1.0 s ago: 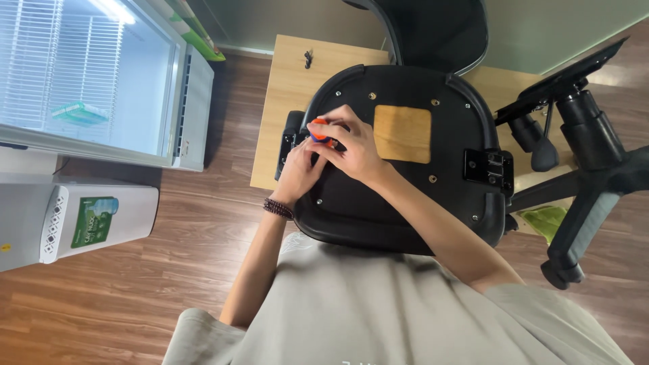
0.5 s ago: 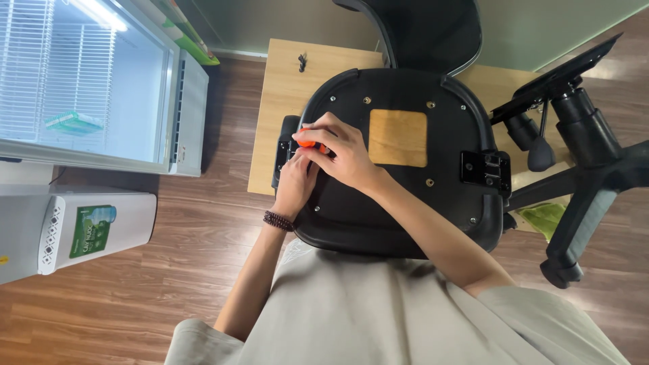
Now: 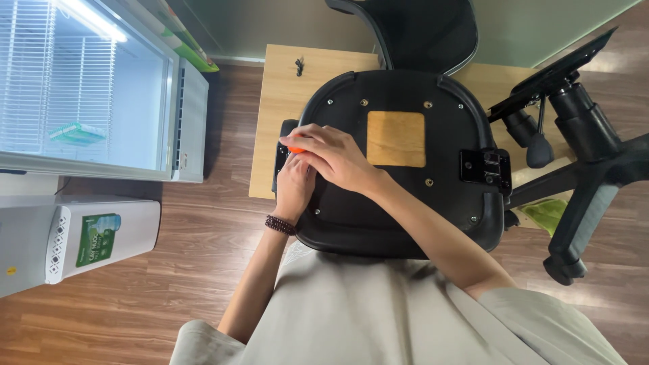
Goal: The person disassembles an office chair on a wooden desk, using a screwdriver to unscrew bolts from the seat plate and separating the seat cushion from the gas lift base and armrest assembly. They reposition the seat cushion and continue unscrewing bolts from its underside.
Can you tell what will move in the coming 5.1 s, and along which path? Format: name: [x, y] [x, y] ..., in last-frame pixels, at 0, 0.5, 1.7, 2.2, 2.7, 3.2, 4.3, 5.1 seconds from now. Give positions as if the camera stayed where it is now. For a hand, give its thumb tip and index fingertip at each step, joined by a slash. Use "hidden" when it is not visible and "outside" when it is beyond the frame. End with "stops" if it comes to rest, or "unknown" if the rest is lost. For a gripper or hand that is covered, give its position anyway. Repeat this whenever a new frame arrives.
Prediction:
orange and blue screwdriver: [298, 148] [311, 157] [315, 151] [316, 159] [321, 152] [323, 158] [323, 149] [322, 145]
left hand: [316, 165]/[315, 159] [312, 170]/[317, 156] [319, 169]/[315, 156] [319, 172]/[314, 157] [322, 172]/[316, 159] [320, 175]/[318, 161] [323, 172]/[318, 165] [330, 175]/[319, 164]
right hand: [298, 157]/[290, 139] [298, 172]/[296, 153] [309, 163]/[306, 148] [309, 172]/[307, 147] [317, 161]/[316, 138] [315, 172]/[320, 148] [328, 146]/[324, 138] [325, 146]/[322, 125]

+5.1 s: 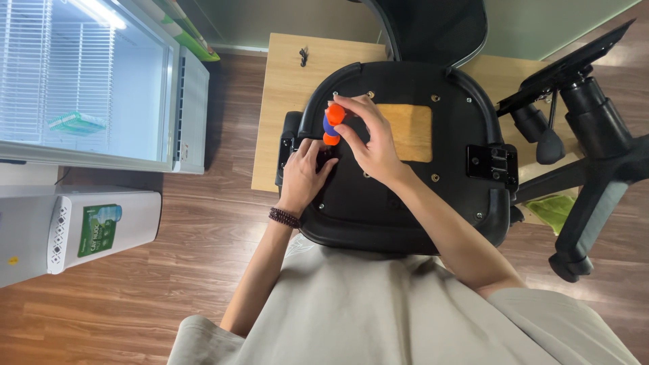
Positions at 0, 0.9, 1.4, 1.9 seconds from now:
orange and blue screwdriver: [332, 126] [327, 138] [335, 130] [343, 133]
right hand: [335, 128]/[333, 105] [329, 144]/[327, 123] [336, 135]/[340, 115] [335, 141]/[344, 120]

